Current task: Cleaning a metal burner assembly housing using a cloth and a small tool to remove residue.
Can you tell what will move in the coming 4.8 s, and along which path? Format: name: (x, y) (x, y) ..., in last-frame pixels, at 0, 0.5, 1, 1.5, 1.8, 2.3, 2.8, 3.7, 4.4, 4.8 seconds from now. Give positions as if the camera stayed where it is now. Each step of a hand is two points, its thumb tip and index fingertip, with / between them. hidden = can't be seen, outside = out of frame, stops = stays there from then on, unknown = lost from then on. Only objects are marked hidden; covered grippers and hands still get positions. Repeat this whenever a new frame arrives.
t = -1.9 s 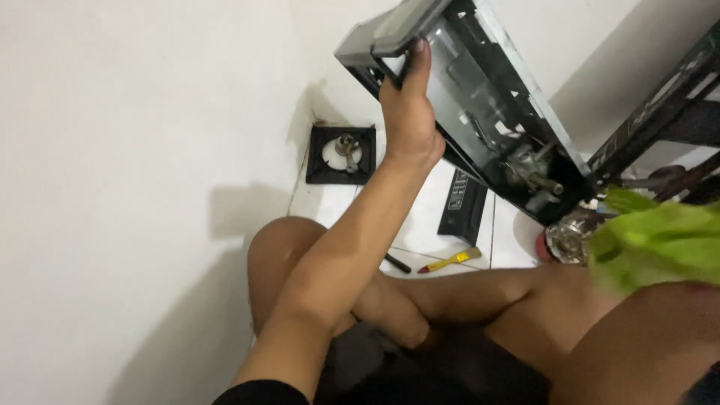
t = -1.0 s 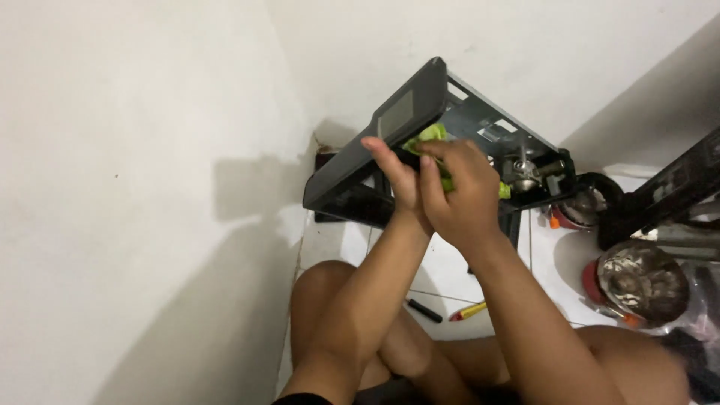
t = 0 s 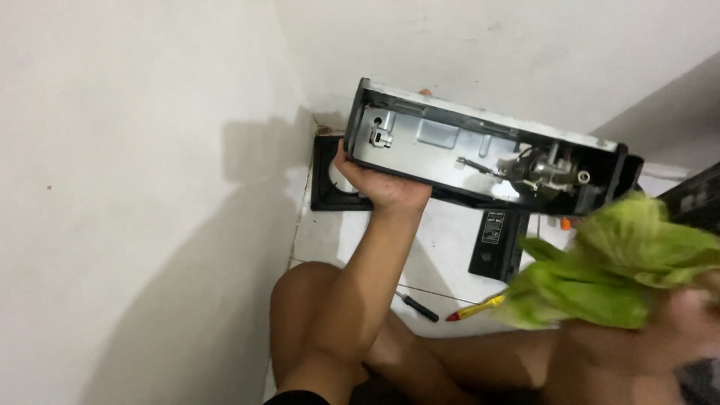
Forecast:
black and silver portable stove housing: (484, 155) (474, 154) (451, 150) (442, 151) (447, 158) (519, 153) (528, 153) (464, 178) (464, 175) (469, 181)
green cloth: (613, 264) (632, 201) (621, 162) (637, 169) (650, 197) (579, 255) (529, 296) (521, 233) (504, 180) (510, 184)
left hand: (343, 146)/(372, 110) (351, 154)/(370, 119) (361, 137)/(389, 111) (360, 135)/(393, 112) (360, 129)/(397, 106) (402, 125)/(451, 116) (528, 184)/(521, 150) (461, 142)/(462, 142) (459, 154)/(464, 153) (465, 157)/(470, 155)
right hand: (621, 239)/(668, 272) (673, 228)/(680, 209) (616, 186)/(630, 163) (669, 182)/(680, 175) (641, 252)/(666, 164) (514, 235)/(594, 198) (481, 203)/(544, 205) (538, 222)/(554, 202) (514, 162)/(504, 144) (516, 161)/(505, 142)

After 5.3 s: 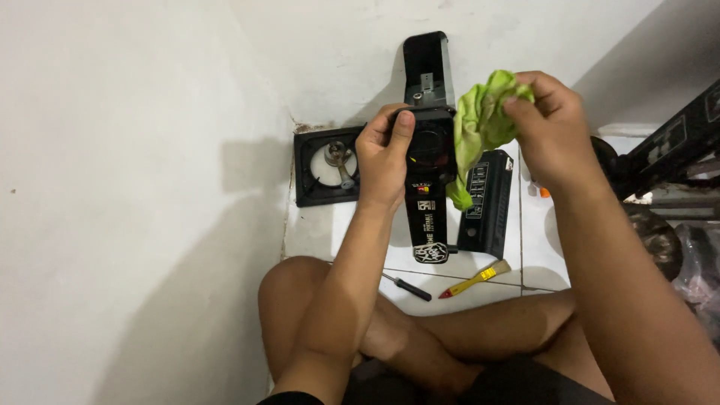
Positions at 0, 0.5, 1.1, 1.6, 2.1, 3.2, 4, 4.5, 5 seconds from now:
green cloth: (484, 121) (490, 187) (453, 206) (458, 199) (451, 217) (453, 199) (475, 200) (452, 211) (452, 204)
left hand: (410, 118)/(417, 113) (417, 113)/(421, 116) (421, 112)/(425, 115) (419, 113)/(422, 115) (404, 114)/(407, 116) (395, 113)/(400, 117) (403, 113)/(407, 117) (402, 111)/(408, 118) (392, 110)/(399, 112)
right hand: (512, 100)/(498, 89) (504, 147)/(473, 139) (439, 194)/(442, 188) (447, 176)/(442, 199) (460, 185)/(454, 177) (455, 192)/(460, 186) (483, 154)/(487, 148) (453, 209)/(454, 203) (441, 196)/(457, 177)

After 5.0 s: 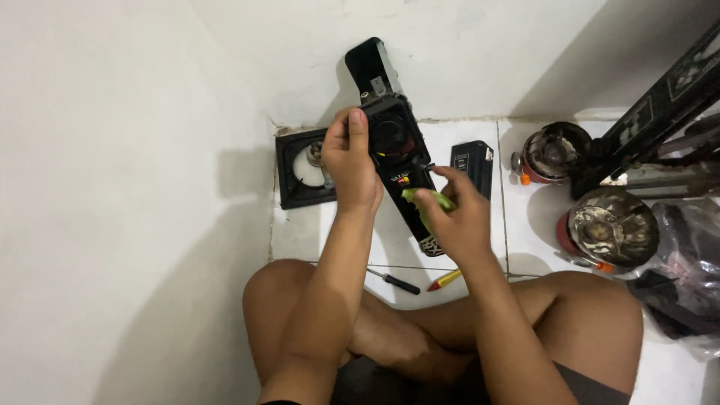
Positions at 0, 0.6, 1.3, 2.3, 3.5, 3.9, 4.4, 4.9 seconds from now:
black and silver portable stove housing: (396, 141) (400, 141) (389, 130) (420, 152) (408, 156) (410, 154) (415, 164) (423, 159)
green cloth: (433, 200) (459, 198) (414, 190) (423, 232) (447, 224) (450, 223) stops
left hand: (363, 111)/(371, 112) (368, 111)/(373, 112) (361, 117)/(365, 116) (404, 175)/(397, 186) (418, 210)/(403, 163) (422, 218)/(408, 167) (412, 214)/(405, 201) (415, 210)/(414, 194)
right hand: (422, 193)/(436, 172) (500, 158)/(500, 153) (430, 163)/(428, 168) (444, 204)/(435, 201) (477, 203)/(469, 196) (435, 215)/(440, 190) (437, 216)/(438, 197) (447, 208)/(447, 191)

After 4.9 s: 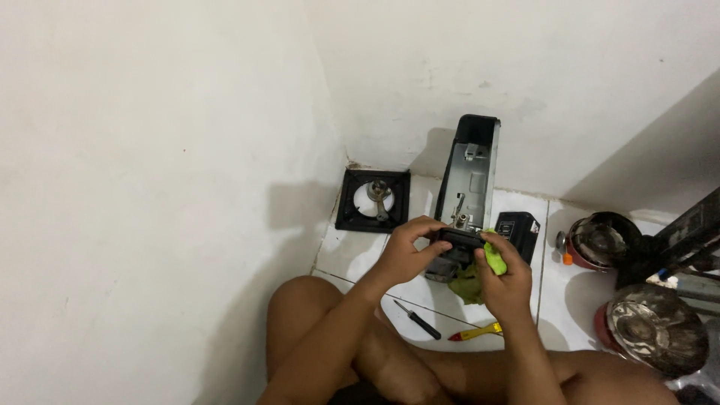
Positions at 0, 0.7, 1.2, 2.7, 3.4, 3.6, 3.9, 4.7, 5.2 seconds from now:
left hand: (449, 242)/(452, 229) (448, 241)/(451, 230) (459, 240)/(457, 224) (468, 234)/(474, 220) (466, 236)/(471, 222) (465, 239)/(468, 223) (462, 235)/(467, 221) (468, 235)/(472, 221) (465, 242)/(467, 228)
right hand: (478, 250)/(481, 235) (480, 252)/(486, 232) (497, 249)/(488, 232) (474, 253)/(484, 252) (479, 243)/(482, 241) (477, 251)/(483, 243) (473, 261)/(477, 254) (477, 257)/(483, 252) (494, 245)/(491, 242)

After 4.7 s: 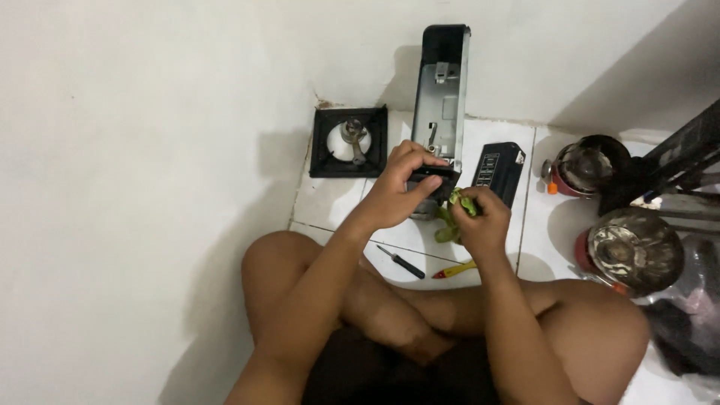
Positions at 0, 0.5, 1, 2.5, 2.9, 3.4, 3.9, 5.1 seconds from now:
black and silver portable stove housing: (439, 129) (438, 137) (440, 138) (429, 135) (432, 133) (427, 116) (437, 114) (441, 114)
green cloth: (454, 214) (456, 211) (450, 207) (447, 221) (436, 205) (442, 206) (449, 192) (441, 192)
left hand: (444, 181)/(448, 165) (441, 188)/(443, 173) (435, 180)/(442, 177) (437, 170)/(431, 168) (435, 171)/(430, 166) (428, 158)/(417, 150) (432, 150)/(427, 149) (432, 152)/(421, 153)
right hand: (457, 203)/(462, 198) (473, 189)/(470, 186) (451, 186)/(452, 175) (449, 197)/(454, 192) (453, 182)/(448, 177) (449, 193)/(449, 183) (457, 175)/(455, 168) (446, 171)/(451, 162)

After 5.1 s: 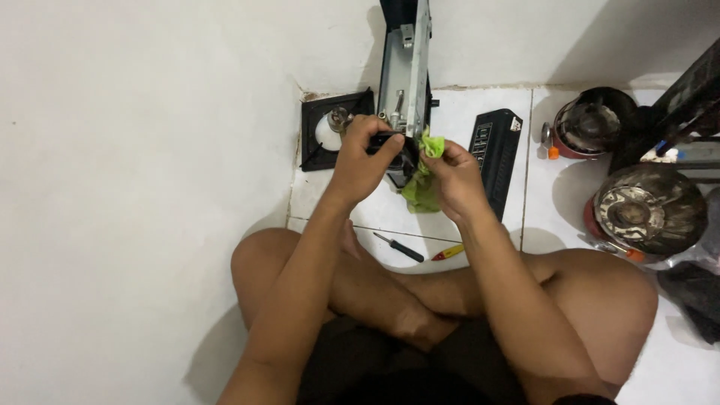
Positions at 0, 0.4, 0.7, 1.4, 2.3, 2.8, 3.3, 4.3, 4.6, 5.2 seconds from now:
green cloth: (424, 178) (424, 173) (424, 174) (469, 146) (438, 172) (449, 172) (428, 180) (419, 174) (421, 170) (419, 180)
left hand: (402, 139)/(392, 140) (400, 139)/(390, 145) (407, 145)/(395, 144) (400, 163)/(395, 137) (400, 159)/(391, 147) (398, 148)/(393, 142) stops
right hand: (427, 154)/(431, 144) (420, 155)/(423, 145) (434, 140)/(436, 136) (506, 129)/(505, 117) (429, 158)/(439, 156) (461, 149)/(463, 137) (440, 157)/(432, 163) (422, 146)/(413, 120) stops

